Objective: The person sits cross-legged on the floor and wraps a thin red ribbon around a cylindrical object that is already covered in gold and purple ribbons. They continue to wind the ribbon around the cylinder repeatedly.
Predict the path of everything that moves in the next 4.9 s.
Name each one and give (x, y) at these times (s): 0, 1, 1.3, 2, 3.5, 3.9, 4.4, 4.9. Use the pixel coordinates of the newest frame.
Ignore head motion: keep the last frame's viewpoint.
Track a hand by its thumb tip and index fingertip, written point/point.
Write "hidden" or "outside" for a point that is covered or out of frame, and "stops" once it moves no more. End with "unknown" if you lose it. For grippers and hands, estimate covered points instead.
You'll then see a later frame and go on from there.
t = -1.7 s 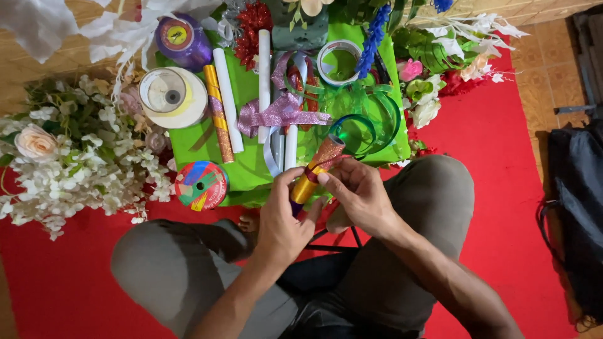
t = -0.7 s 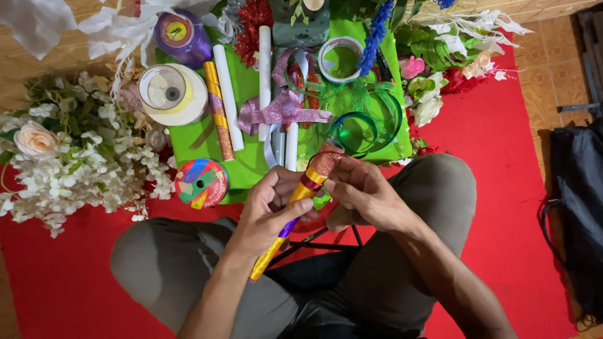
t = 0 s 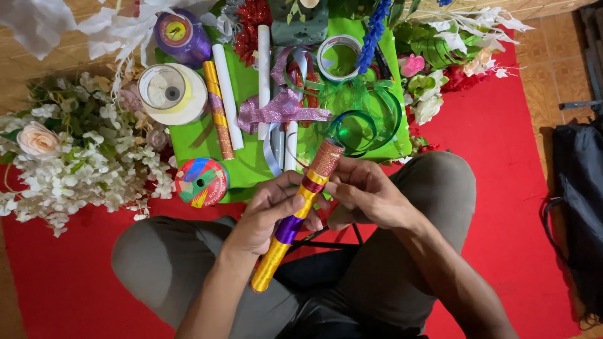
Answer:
gold and purple ribbon-wrapped tube: (292, 222) (294, 211) (293, 217) (287, 225) (285, 219) (283, 221) (287, 210) (290, 210)
thin red ribbon: (312, 185) (310, 177) (309, 179) (308, 186) (307, 190) (318, 193) (333, 160) (327, 158)
left hand: (308, 200)/(317, 187) (314, 193)/(308, 178) (309, 190)/(310, 182) (297, 191)/(316, 190) (307, 187)/(304, 204) (307, 186)/(305, 211) (309, 190)/(305, 203) (307, 191)/(309, 202)
right hand: (318, 186)/(325, 193) (327, 171)/(326, 175) (328, 179)/(319, 180) (314, 183)/(319, 192) (304, 189)/(308, 195) (327, 169)/(309, 146) (340, 153)/(322, 158) (344, 142)/(321, 139)

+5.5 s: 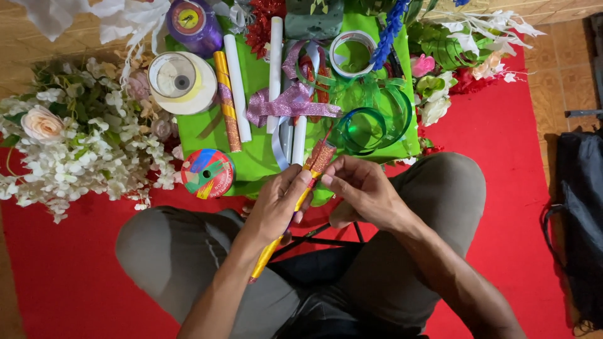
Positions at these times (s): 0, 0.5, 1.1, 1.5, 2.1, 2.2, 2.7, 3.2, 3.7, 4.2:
gold and purple ribbon-wrapped tube: (290, 217) (290, 223) (294, 227) (308, 195) (307, 196) (307, 197) (301, 200) (292, 213) (295, 222) (301, 198)
thin red ribbon: (318, 172) (312, 187) (313, 192) (326, 164) (325, 164) (325, 164) (322, 167) (317, 175) (318, 180) (319, 167)
left hand: (308, 170)/(311, 195) (307, 167)/(312, 191) (307, 171)/(326, 199) (333, 190)/(308, 151) (335, 186)/(318, 148) (334, 188)/(318, 151) (318, 188)/(321, 158) (318, 201)/(311, 168) (311, 206)/(311, 171) (317, 182)/(311, 144)
right hand: (324, 181)/(324, 181) (318, 183)/(321, 181) (314, 185)/(329, 198) (330, 157)/(328, 164) (328, 158)/(325, 159) (330, 159)/(325, 158) (326, 163)/(320, 164) (331, 174)/(317, 168) (325, 178)/(321, 187) (330, 163)/(328, 167)

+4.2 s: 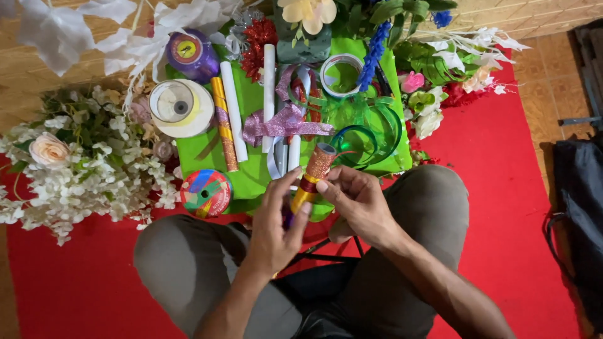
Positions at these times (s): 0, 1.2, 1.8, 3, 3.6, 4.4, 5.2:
gold and purple ribbon-wrapped tube: (292, 217) (291, 241) (298, 230) (277, 229) (278, 224) (291, 226) (274, 217)
thin red ribbon: (309, 186) (313, 195) (312, 192) (298, 186) (297, 185) (311, 208) (305, 206)
left hand: (307, 201)/(300, 165) (308, 223)/(302, 187) (308, 211)/(308, 175) (280, 186)/(285, 177) (285, 189)/(287, 176) (317, 223)/(312, 212) (304, 210)/(290, 205)
right hand: (320, 181)/(319, 186) (327, 201)/(320, 198) (320, 190)/(327, 202) (325, 187)/(319, 197) (322, 197)/(324, 202) (352, 167)/(331, 164) (312, 244)/(325, 249)

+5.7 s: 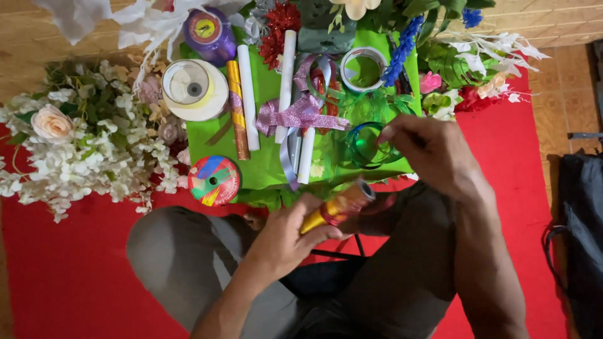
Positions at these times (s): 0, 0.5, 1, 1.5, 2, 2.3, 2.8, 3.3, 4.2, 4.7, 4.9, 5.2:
gold and purple ribbon-wrapped tube: (301, 227) (291, 226) (279, 223) (279, 219) (290, 233) (286, 225) (289, 220) (299, 230) (287, 216) (290, 227) stops
thin red ribbon: (333, 213) (326, 209) (307, 203) (316, 205) (319, 225) (315, 216) (331, 206) (332, 223) (320, 210) (348, 193) (383, 163) (359, 186)
left hand: (339, 233)/(323, 215) (335, 227)/(312, 212) (310, 219)/(303, 209) (314, 218)/(298, 201) (327, 240)/(317, 228) (322, 228)/(310, 220) (333, 216)/(312, 196) (332, 231)/(314, 221) (309, 208)/(303, 204) (333, 227)/(315, 214) (321, 218)/(317, 213) (325, 207)/(310, 203)
right hand: (390, 132)/(380, 143) (508, 133)/(482, 146) (382, 159)/(401, 156) (327, 256)/(360, 246) (367, 175)/(361, 137) (330, 247)/(321, 219) (363, 233)/(364, 253) (383, 183)/(374, 186) (332, 233)/(332, 229) (384, 190)/(380, 177) (402, 159)/(399, 156) (389, 158)/(386, 127)

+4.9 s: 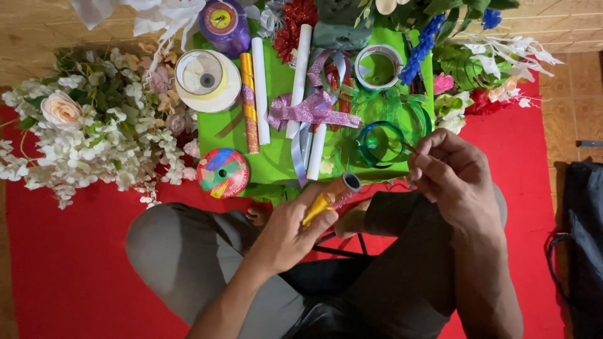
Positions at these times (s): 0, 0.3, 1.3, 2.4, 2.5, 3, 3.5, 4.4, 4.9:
gold and purple ribbon-wrapped tube: (301, 221) (304, 219) (313, 243) (312, 236) (311, 236) (311, 236) (308, 243) (312, 242) (316, 245)
thin red ribbon: (399, 162) (373, 184) (350, 157) (350, 157) (350, 156) (345, 157) (345, 157) (347, 157) (335, 204)
left hand: (335, 215)/(330, 210) (339, 204)/(323, 199) (329, 194)/(351, 190) (323, 189)/(342, 205) (325, 189)/(337, 213) (324, 187)/(335, 217) (321, 185)/(332, 217) (321, 191)/(337, 212) (303, 177)/(334, 203)
right hand: (419, 158)/(415, 155) (405, 157)/(404, 125) (336, 200)/(351, 201) (339, 196)/(337, 189) (340, 195)/(337, 185) (342, 203)/(339, 192) (342, 209)/(335, 196) (352, 180)/(338, 164) (351, 215)/(351, 198)

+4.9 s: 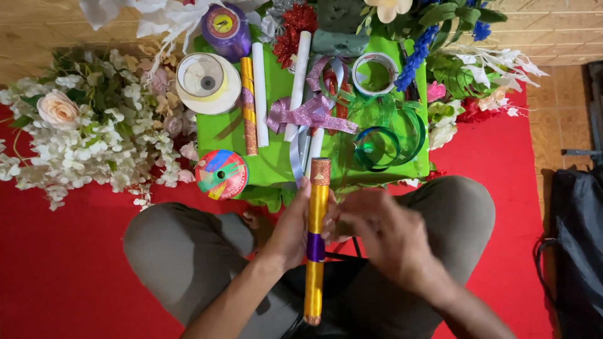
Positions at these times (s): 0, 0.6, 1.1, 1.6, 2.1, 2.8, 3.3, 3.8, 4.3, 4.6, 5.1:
gold and purple ribbon-wrapped tube: (316, 245) (309, 245) (317, 252) (316, 252) (317, 251) (333, 245) (336, 245) (332, 244) (322, 245) (324, 248) (319, 249)
thin red ribbon: (334, 204) (331, 209) (360, 204) (372, 182) (414, 152) (348, 192) (349, 187) (344, 186) (332, 175) stops
left hand: (303, 179)/(334, 204) (338, 219)/(330, 223) (355, 238)/(339, 245) (353, 235)/(337, 240) (354, 235)/(339, 237) (334, 209)/(344, 196) (337, 210)/(347, 194) (331, 208)/(340, 203) (322, 201)/(326, 199) (333, 208)/(332, 200) (324, 203)/(331, 192)
right hand: (350, 215)/(351, 199) (349, 226)/(340, 206) (356, 200)/(347, 201) (380, 179)/(367, 177) (422, 158)/(407, 153) (349, 198)/(353, 195) (351, 203)/(356, 204) (345, 200)/(350, 200) (343, 224)/(330, 191) (346, 235)/(329, 193) (343, 239)/(326, 195)

